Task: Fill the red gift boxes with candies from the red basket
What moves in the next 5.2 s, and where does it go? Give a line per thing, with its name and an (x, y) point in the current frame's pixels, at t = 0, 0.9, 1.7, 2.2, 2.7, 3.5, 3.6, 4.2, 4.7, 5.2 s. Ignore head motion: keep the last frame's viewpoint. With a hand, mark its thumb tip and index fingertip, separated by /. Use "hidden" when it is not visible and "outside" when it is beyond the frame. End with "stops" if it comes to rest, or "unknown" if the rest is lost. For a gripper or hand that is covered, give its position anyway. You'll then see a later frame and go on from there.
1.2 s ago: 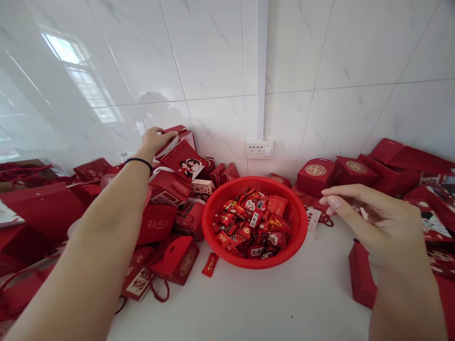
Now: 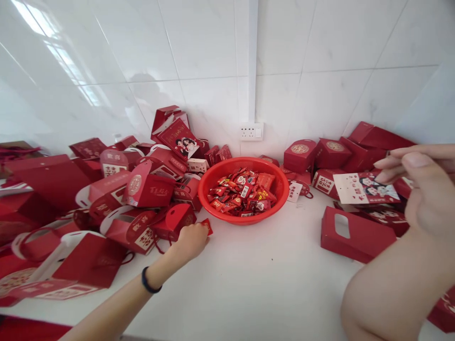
red gift box with gold emblem and cord handles: (300, 156) (300, 156) (300, 156) (300, 156) (303, 150) (237, 260) (237, 262) (244, 259) (240, 260) (243, 258)
left hand: (206, 238)/(205, 238) (236, 209)/(235, 215) (241, 203)/(244, 195) (240, 204)/(244, 196) (241, 206)/(243, 198) (234, 233)/(230, 242) (234, 240)/(231, 249) (217, 261)/(232, 238) (221, 268)/(225, 240) (235, 215)/(232, 215)

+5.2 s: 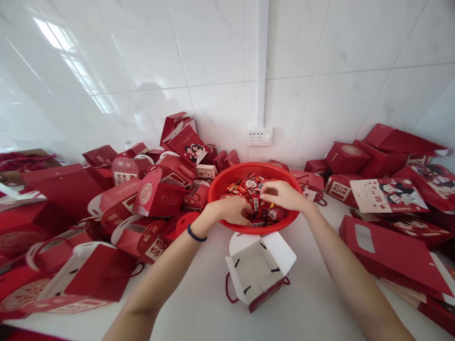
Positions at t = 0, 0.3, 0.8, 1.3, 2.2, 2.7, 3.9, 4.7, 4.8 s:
left hand: (247, 224)/(245, 224) (247, 224)/(251, 204) (246, 213)/(250, 208) (246, 197)/(249, 195) (249, 196)/(252, 190) (249, 193)/(250, 187) (248, 194)/(247, 184) (228, 186)/(233, 181) (228, 187)/(233, 181)
right hand: (260, 196)/(261, 199) (262, 219)/(249, 190) (264, 208)/(262, 205) (263, 197)/(262, 197) (285, 255)/(270, 236) (276, 223)/(267, 211) (264, 183)/(273, 184) (272, 182)/(276, 182) (272, 182)/(276, 182)

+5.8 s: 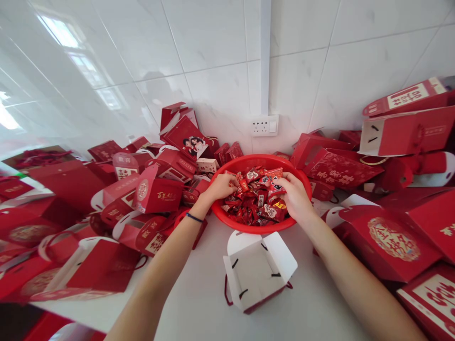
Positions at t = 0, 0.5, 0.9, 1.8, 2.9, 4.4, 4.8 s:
bunch of red-orange candy packets: (272, 179) (273, 178) (274, 178) (276, 179) (283, 179) (291, 176) (292, 176)
left hand: (235, 188)/(238, 189) (229, 210)/(239, 202) (238, 192)/(244, 189) (238, 180)/(245, 177) (241, 197)/(248, 180) (248, 190)/(253, 183) (239, 179)/(243, 173)
right hand: (272, 180)/(277, 178) (273, 179)/(276, 178) (274, 179)/(277, 177) (275, 178)/(274, 176) (283, 175)/(284, 174) (290, 172)/(292, 172) (290, 173)/(291, 172)

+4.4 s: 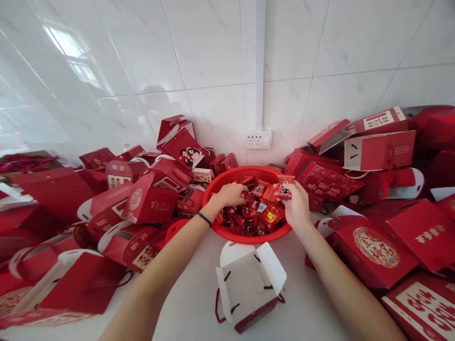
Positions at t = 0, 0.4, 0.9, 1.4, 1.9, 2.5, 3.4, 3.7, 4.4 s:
bunch of red-orange candy packets: (284, 188) (284, 188) (281, 189) (276, 189) (271, 191) (270, 193) (272, 193) (275, 192) (278, 191)
red candy with white round label: hidden hidden (234, 179) (239, 180) (244, 180) (255, 184) (257, 196) (256, 201) (259, 190)
left hand: (243, 201)/(248, 194) (235, 190)/(238, 184) (236, 184)/(239, 176) (242, 186)/(243, 176) (253, 186)/(251, 177) (260, 185)/(264, 180) (265, 192)/(264, 200) (258, 182)/(263, 193) (254, 186)/(256, 189)
right hand: (283, 184)/(284, 184) (282, 185)/(283, 184) (280, 186)/(280, 184) (273, 186)/(272, 183) (262, 192)/(264, 186) (258, 195)/(263, 187) (261, 194)/(266, 188) (264, 192)/(270, 186) (264, 191)/(271, 184)

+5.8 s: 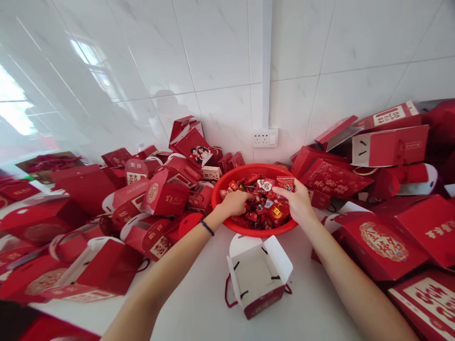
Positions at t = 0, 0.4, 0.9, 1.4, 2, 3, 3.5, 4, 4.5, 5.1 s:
bunch of red-orange candy packets: (285, 187) (287, 186) (282, 186) (278, 188) (278, 188) (277, 189) (284, 186) (275, 198) (271, 210) (261, 226)
red candy with white round label: (265, 186) (267, 184) (264, 187) (265, 190) (263, 193) (262, 194) (266, 200) (259, 219) (247, 286) (247, 286)
red candy packet with gold print: hidden (246, 197) (249, 192) (257, 194) (258, 200) (253, 203) (251, 246) (256, 295) stops
left hand: (241, 208)/(253, 201) (257, 200)/(255, 188) (258, 196)/(254, 181) (252, 189)/(254, 187) (252, 196)/(254, 188) (245, 196)/(252, 191) (246, 228)/(262, 230) (255, 220)/(245, 233) (259, 244)/(261, 238) (239, 261)/(240, 254)
right hand: (272, 186)/(278, 181) (273, 185)/(281, 180) (269, 187)/(275, 181) (265, 192)/(272, 185) (266, 193)/(271, 184) (263, 195)/(269, 186) (269, 195)/(275, 185) (261, 209)/(264, 197) (258, 223)/(260, 215) (247, 238)/(254, 231)

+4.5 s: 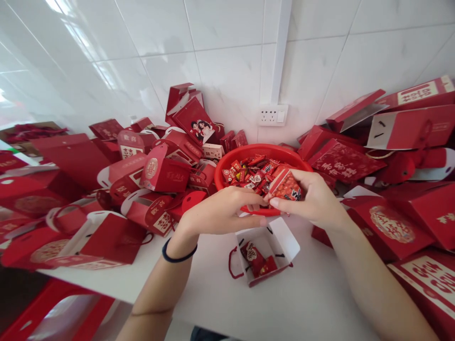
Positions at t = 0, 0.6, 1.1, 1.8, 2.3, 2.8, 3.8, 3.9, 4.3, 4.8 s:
red gift box with gold emblem and cord handles: (263, 254) (263, 254) (261, 255) (258, 262) (260, 261) (260, 257) (266, 263) stops
bunch of red-orange candy packets: (286, 187) (273, 203) (264, 259) (261, 260) (259, 260) (262, 263) (267, 270) (267, 270) hidden hidden
left hand: (269, 221)/(269, 215) (246, 235)/(246, 229) (239, 238)/(250, 229) (238, 245)/(251, 227) (236, 245)/(246, 237) (237, 246)/(252, 228) (243, 275)/(257, 237) (251, 268)/(258, 238) (253, 252)/(265, 225) (268, 273)/(262, 253)
right hand: (270, 200)/(272, 192) (258, 214)/(264, 207) (261, 238)/(254, 238) (270, 284)/(269, 305) (264, 244)/(255, 255) (263, 266)/(262, 283) (289, 277)/(284, 243) (284, 287)/(277, 248) (281, 270)/(275, 266) (285, 258)/(283, 252)

